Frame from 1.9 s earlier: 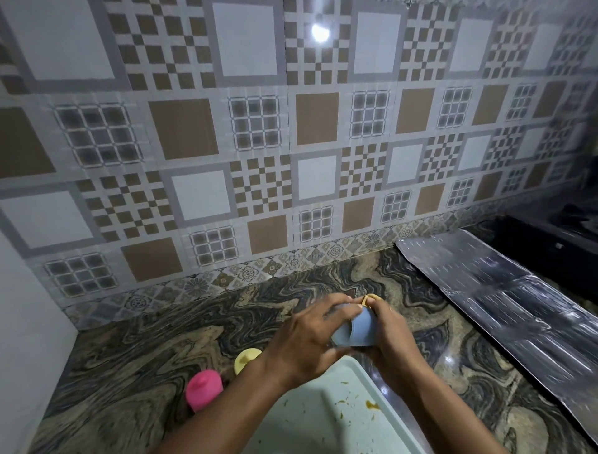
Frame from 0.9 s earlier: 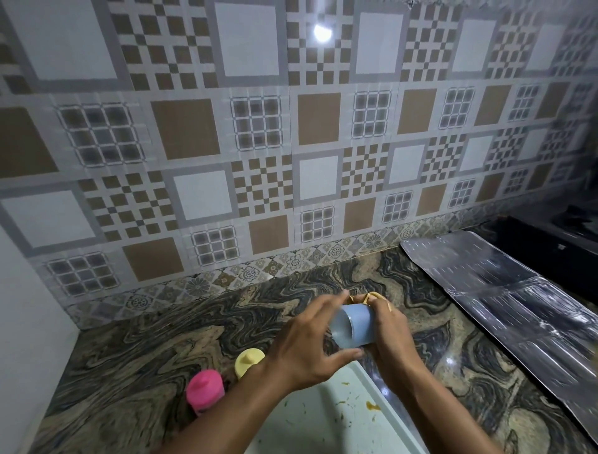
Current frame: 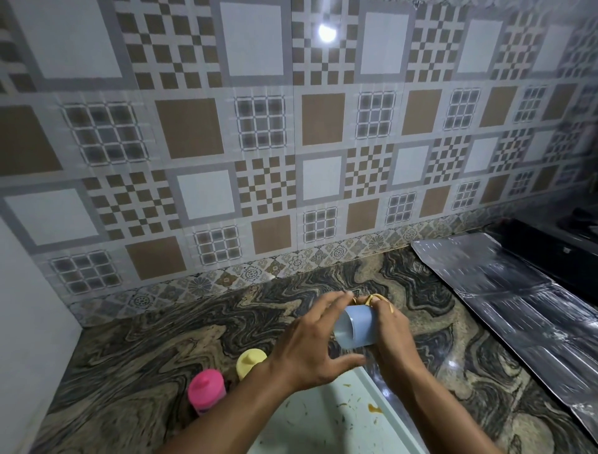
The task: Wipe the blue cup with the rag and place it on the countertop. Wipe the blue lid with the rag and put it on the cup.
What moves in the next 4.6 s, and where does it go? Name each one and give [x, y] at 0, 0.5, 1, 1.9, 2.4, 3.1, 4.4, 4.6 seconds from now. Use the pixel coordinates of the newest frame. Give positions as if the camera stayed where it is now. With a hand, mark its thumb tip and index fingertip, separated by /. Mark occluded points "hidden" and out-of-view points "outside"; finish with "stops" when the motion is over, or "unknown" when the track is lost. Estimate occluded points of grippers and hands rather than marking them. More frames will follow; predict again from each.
light blue plastic cup: [356, 327] [359, 329] [356, 328] [319, 349] [323, 351] [323, 351] [323, 351] hidden
blue round lid: hidden hidden hidden outside outside outside [347, 382] [351, 383]
yellow-orange rag: [374, 300] [376, 301] [376, 303] [385, 342] [403, 361] [430, 398] [361, 371] [362, 368]
left hand: [364, 350]/[351, 291] [357, 351]/[358, 303] [363, 348]/[350, 299] [314, 359]/[324, 328] [365, 380]/[364, 354] outside [342, 344]/[342, 349] [350, 354]/[345, 358]
right hand: [372, 302]/[355, 310] [372, 305]/[355, 309] [372, 305]/[354, 309] [377, 332]/[373, 341] [403, 358]/[398, 360] [433, 400]/[427, 402] [359, 361]/[350, 360] [359, 357]/[359, 355]

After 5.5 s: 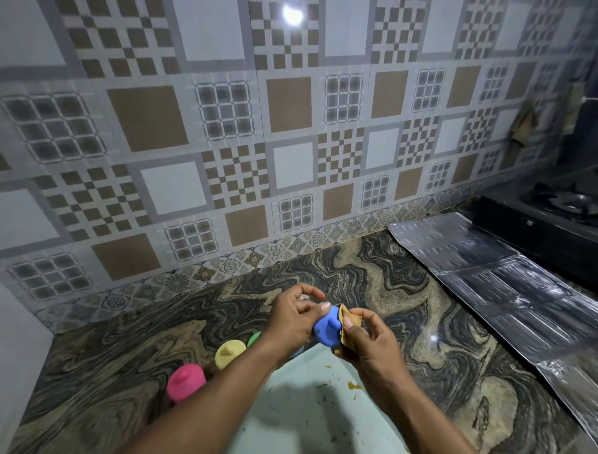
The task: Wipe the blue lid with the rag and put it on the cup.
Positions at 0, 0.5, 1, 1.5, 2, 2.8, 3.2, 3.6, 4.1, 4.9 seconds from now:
blue round lid: [329, 328] [320, 332] [321, 331] [320, 330] [317, 336] [313, 330] [312, 332] [315, 305] [301, 298] [296, 328]
yellow-orange rag: [349, 326] [333, 329] [333, 330] [334, 324] [329, 323] [325, 316] [321, 313] [334, 300] [341, 302] [323, 324]
left hand: [327, 304]/[323, 301] [301, 279]/[308, 300] [296, 281]/[305, 300] [300, 283]/[317, 308] [303, 292]/[312, 315] [299, 286]/[308, 309] [303, 290]/[308, 310] [296, 280]/[304, 290] [294, 295]/[293, 296] [295, 320]/[289, 318]
right hand: [340, 321]/[342, 319] [328, 321]/[322, 316] [327, 323]/[326, 319] [327, 319]/[326, 315] [325, 321]/[322, 317] [322, 319]/[315, 314] [323, 318]/[317, 314] [334, 298]/[332, 293] [349, 291]/[342, 295] [323, 318]/[316, 323]

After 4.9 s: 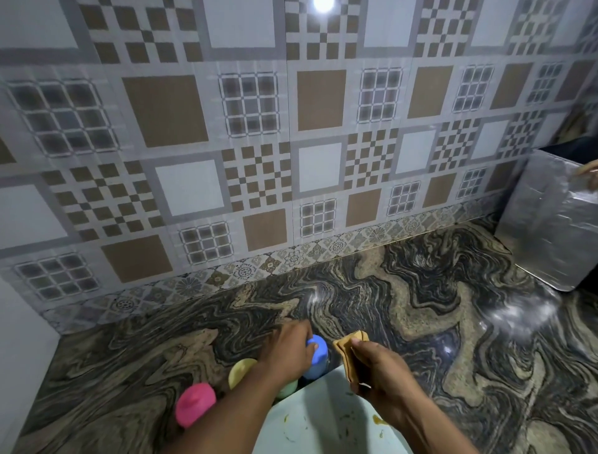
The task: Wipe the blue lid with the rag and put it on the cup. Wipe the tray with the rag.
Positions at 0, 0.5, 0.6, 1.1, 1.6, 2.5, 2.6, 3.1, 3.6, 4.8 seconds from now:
yellow-orange rag: [350, 352] [350, 358] [357, 361] [368, 386] [375, 441] [378, 439] outside [304, 448] outside outside
left hand: [317, 340]/[309, 337] [320, 345]/[312, 342] [320, 344]/[312, 341] [321, 346]/[312, 342] [321, 351]/[312, 343] [322, 351]/[311, 337] [321, 354]/[311, 331] [241, 399]/[233, 411] outside outside
right hand: [351, 344]/[344, 351] [358, 366]/[343, 356] [367, 381]/[348, 361] [364, 373]/[349, 376] [355, 416]/[358, 402] [365, 440]/[372, 426] outside/[367, 442] [313, 432]/[302, 427] outside outside

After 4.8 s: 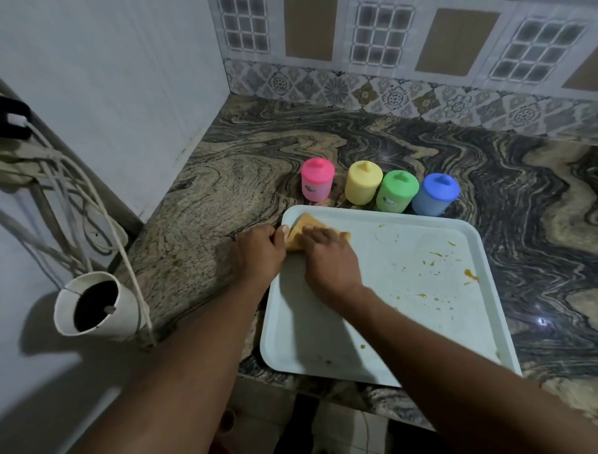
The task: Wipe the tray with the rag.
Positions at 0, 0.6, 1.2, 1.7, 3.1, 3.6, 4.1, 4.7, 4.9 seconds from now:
yellow-orange rag: [308, 232] [346, 213] [338, 354] [353, 365] [396, 242] [401, 280] [454, 242] [437, 383] [471, 340]
left hand: [284, 226]/[269, 249] [283, 224]/[275, 238] [283, 224]/[275, 238] [284, 224]/[275, 242] [288, 226]/[277, 240] [343, 254]/[343, 231] [386, 277]/[377, 245] [394, 286]/[384, 252] [393, 287]/[383, 253]
right hand: [313, 262]/[303, 249] [365, 228]/[339, 216] [366, 361]/[334, 345] [380, 397]/[363, 376] [402, 266]/[382, 249] [412, 311]/[390, 286] [487, 259]/[457, 235] [473, 445]/[426, 401] [506, 353]/[468, 326]

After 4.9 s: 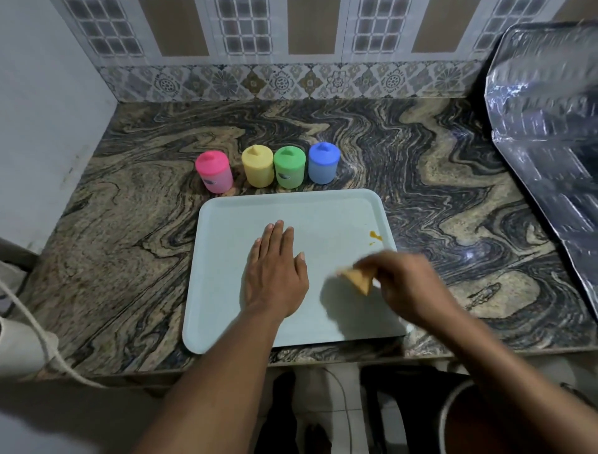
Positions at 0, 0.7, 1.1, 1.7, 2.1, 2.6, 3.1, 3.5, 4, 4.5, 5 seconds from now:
yellow-orange rag: [358, 278] [358, 260] [375, 288] [376, 279] [424, 224] [376, 241] [423, 313] [375, 314] [368, 314] [337, 272] [352, 289]
left hand: [298, 253]/[287, 225] [297, 253]/[286, 227] [298, 254]/[286, 227] [298, 254]/[286, 228] [298, 255]/[287, 228] [298, 255]/[287, 227] [299, 254]/[286, 228] [299, 253]/[286, 228] [286, 244]/[278, 220] [276, 254]/[266, 225] [277, 248]/[267, 218]
right hand: [383, 280]/[355, 267] [375, 285]/[363, 266] [400, 289]/[377, 277] [394, 313]/[386, 303] [437, 222]/[419, 210] [390, 262]/[373, 250] [436, 316]/[418, 302] [376, 356]/[365, 328] [384, 310]/[381, 295] [347, 274]/[343, 262] [367, 300]/[361, 289]

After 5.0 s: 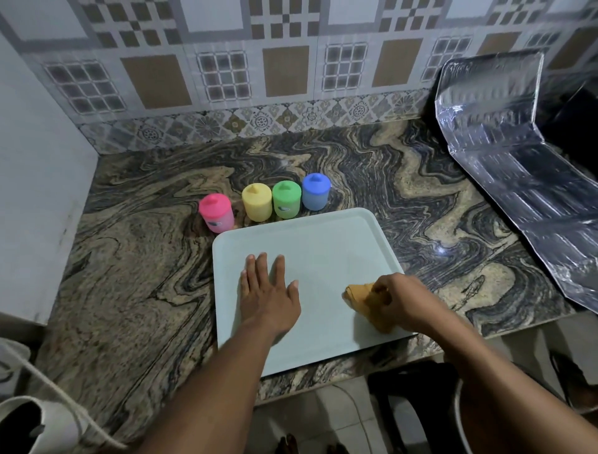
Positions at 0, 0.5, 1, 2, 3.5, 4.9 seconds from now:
yellow-orange rag: [367, 303] [389, 214] [409, 304] [231, 375] [232, 236] [404, 283]
left hand: [292, 277]/[276, 251] [292, 278]/[277, 251] [292, 278]/[277, 252] [226, 285]/[221, 304] [237, 301]/[235, 298] [350, 301]/[315, 255]
right hand: [383, 311]/[374, 302] [394, 220]/[392, 206] [430, 333]/[421, 320] [249, 388]/[237, 374] [251, 246]/[239, 236] [425, 311]/[414, 293]

